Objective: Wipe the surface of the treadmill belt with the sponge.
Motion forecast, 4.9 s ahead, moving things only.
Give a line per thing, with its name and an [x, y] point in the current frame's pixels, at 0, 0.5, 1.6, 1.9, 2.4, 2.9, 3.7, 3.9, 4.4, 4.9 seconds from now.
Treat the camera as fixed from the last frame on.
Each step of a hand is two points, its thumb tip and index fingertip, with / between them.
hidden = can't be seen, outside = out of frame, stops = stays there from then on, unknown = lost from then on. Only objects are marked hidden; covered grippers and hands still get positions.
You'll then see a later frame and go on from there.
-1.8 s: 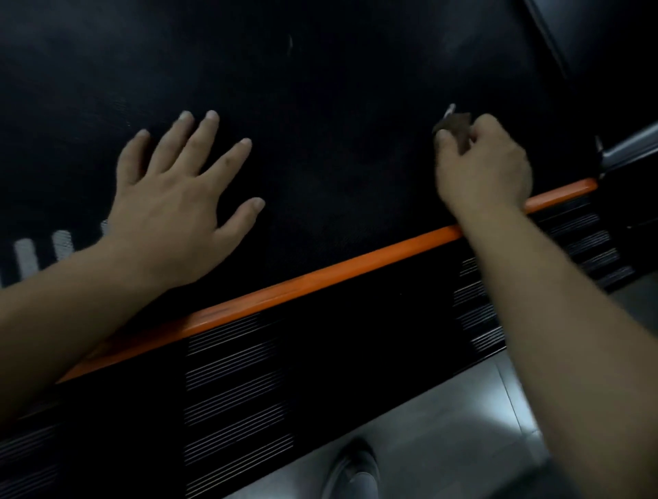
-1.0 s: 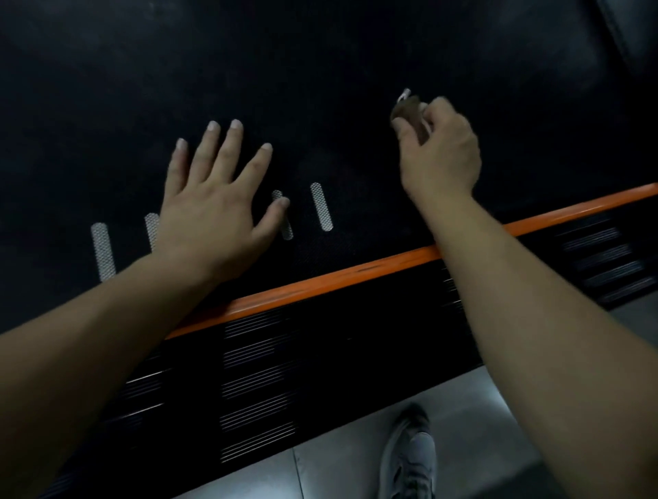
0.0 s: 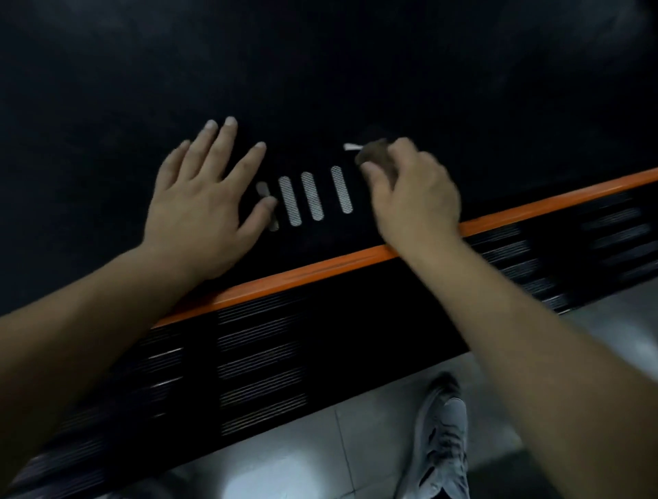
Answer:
brown sponge with white loop: [378, 158] [370, 117] [114, 221] [122, 177] [4, 228] [126, 216] outside outside outside outside
left hand: [270, 196]/[255, 139] [148, 209]/[129, 150] [30, 254]/[18, 189] [8, 258]/[4, 191] outside outside outside outside outside outside
right hand: [369, 160]/[389, 155] [359, 123]/[381, 121] [102, 231]/[134, 220] [109, 191]/[139, 181] outside/[33, 230] [107, 221]/[147, 215] outside outside outside outside

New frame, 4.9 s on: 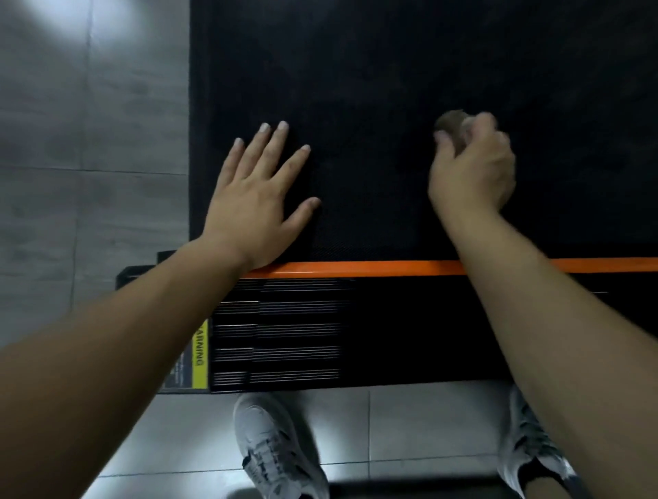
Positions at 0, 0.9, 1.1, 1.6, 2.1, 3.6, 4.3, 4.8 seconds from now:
brown sponge with white loop: [454, 130] [225, 33] [220, 130] [396, 195] [186, 198] outside hidden hidden
left hand: [316, 195]/[303, 141] [202, 161]/[202, 151] [172, 141]/[209, 157] [218, 155]/[212, 148] [147, 153]/[180, 172] outside unknown
right hand: [440, 132]/[459, 131] [218, 32]/[233, 15] [210, 141]/[235, 131] [388, 194]/[406, 202] [173, 197]/[195, 194] outside unknown

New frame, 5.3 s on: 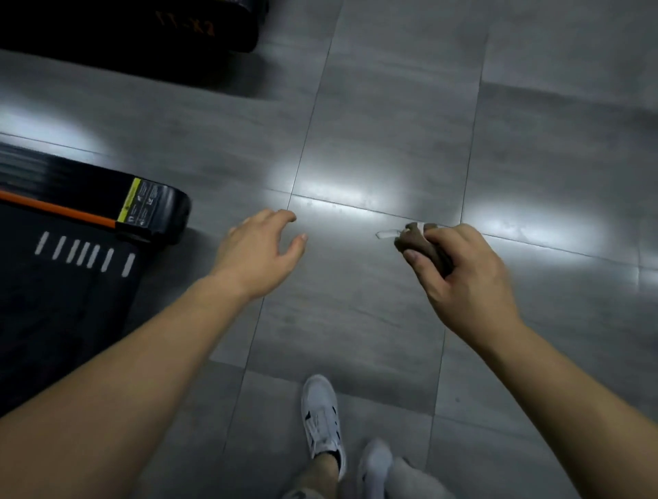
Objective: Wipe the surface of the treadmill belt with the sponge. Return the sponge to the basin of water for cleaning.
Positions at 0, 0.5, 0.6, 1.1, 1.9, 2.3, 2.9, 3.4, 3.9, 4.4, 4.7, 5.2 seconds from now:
brown sponge with white loop: [422, 246] outside outside outside outside outside outside outside outside outside outside outside
left hand: [301, 236]/[292, 220] [363, 3]/[346, 18] outside outside outside outside outside outside outside outside outside outside
right hand: [412, 254]/[421, 240] [445, 3]/outside outside outside outside outside outside outside outside outside outside outside

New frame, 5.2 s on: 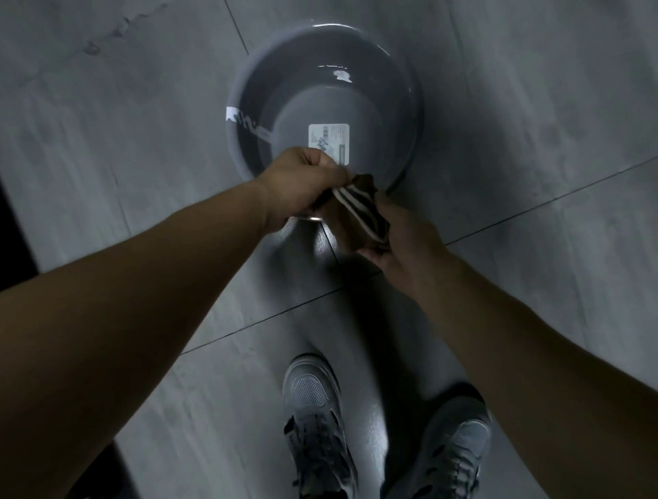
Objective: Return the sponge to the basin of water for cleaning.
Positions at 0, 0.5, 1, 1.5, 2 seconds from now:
left hand: [347, 175]/[343, 178] [346, 196]/[337, 168] [340, 214]/[338, 179] [342, 240]/[337, 193] [344, 228]/[335, 187]
right hand: [372, 191]/[364, 200] [372, 177]/[374, 206] [356, 231]/[359, 186] [358, 238]/[350, 187] [356, 231]/[353, 179]

